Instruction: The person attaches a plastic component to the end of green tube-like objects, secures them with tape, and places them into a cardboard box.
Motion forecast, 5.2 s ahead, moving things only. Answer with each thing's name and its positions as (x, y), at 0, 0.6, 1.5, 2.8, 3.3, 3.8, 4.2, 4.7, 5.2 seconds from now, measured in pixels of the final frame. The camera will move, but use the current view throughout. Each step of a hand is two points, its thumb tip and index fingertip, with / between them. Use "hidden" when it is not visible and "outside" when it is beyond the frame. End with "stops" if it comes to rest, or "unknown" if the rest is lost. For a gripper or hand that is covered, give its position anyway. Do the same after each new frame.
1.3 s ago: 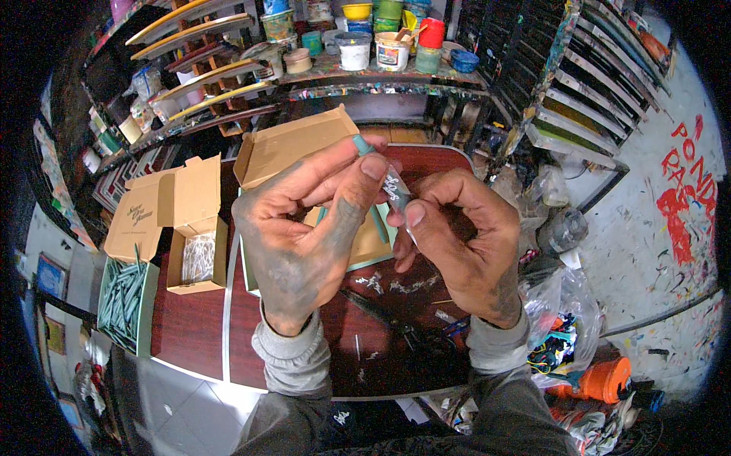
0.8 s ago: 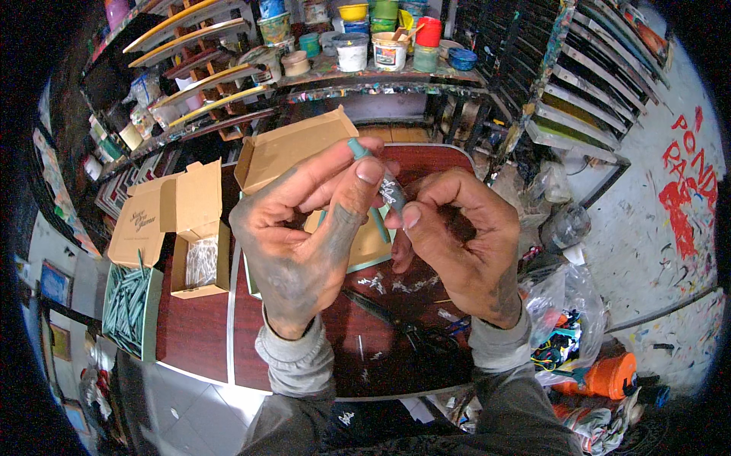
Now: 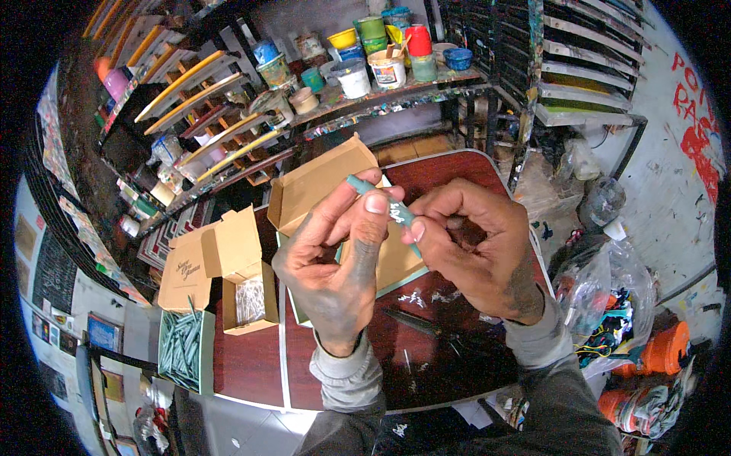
green pen-like tube with white logo: (388, 206) (378, 206) (377, 212) (389, 207) (389, 201) (385, 194) (362, 194) stops
clear plastic tape strip: (403, 220) (401, 227) (407, 242) (416, 236) (416, 235) (421, 242) (399, 235) (426, 280) (436, 278)
left hand: (375, 193)/(365, 171) (378, 202)/(346, 170) (364, 205)/(331, 170) (401, 215)/(380, 174) (402, 213)/(395, 195) (404, 219)/(385, 183) (384, 214)/(364, 181) (381, 211)/(359, 179) (405, 218)/(400, 194)
right hand: (418, 231)/(422, 230) (415, 243)/(417, 233) (419, 263)/(431, 259) (425, 273)/(443, 260) (416, 267)/(427, 259) (422, 265)/(439, 263) (409, 253)/(417, 248) (408, 252)/(423, 265) (419, 250)/(429, 259)

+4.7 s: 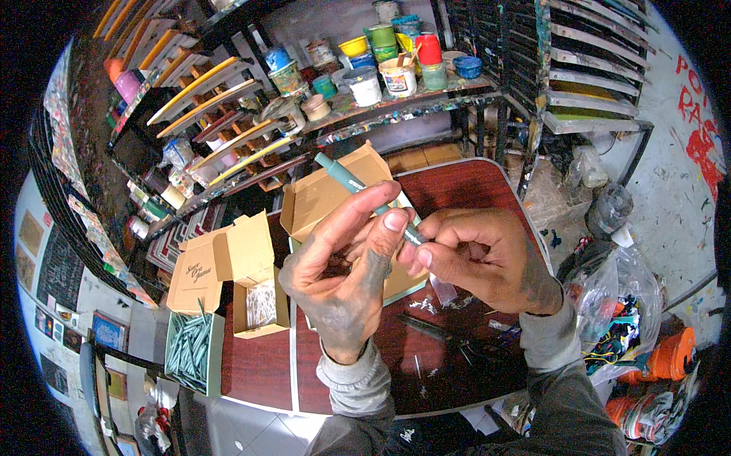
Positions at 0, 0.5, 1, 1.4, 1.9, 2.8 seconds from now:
green pen-like tube with white logo: (375, 203) (378, 200) (363, 199) (361, 199) (352, 199) (348, 198)
left hand: (399, 219)/(378, 188) (421, 225)/(417, 203) (401, 213)/(398, 190) (396, 211)/(393, 188) (382, 213)/(370, 182) (385, 215)/(379, 190)
right hand: (424, 258)/(437, 271) (435, 256)/(443, 265) (430, 256)/(443, 259) (428, 262)/(444, 266) (428, 259)/(453, 262) (428, 244)/(433, 218)

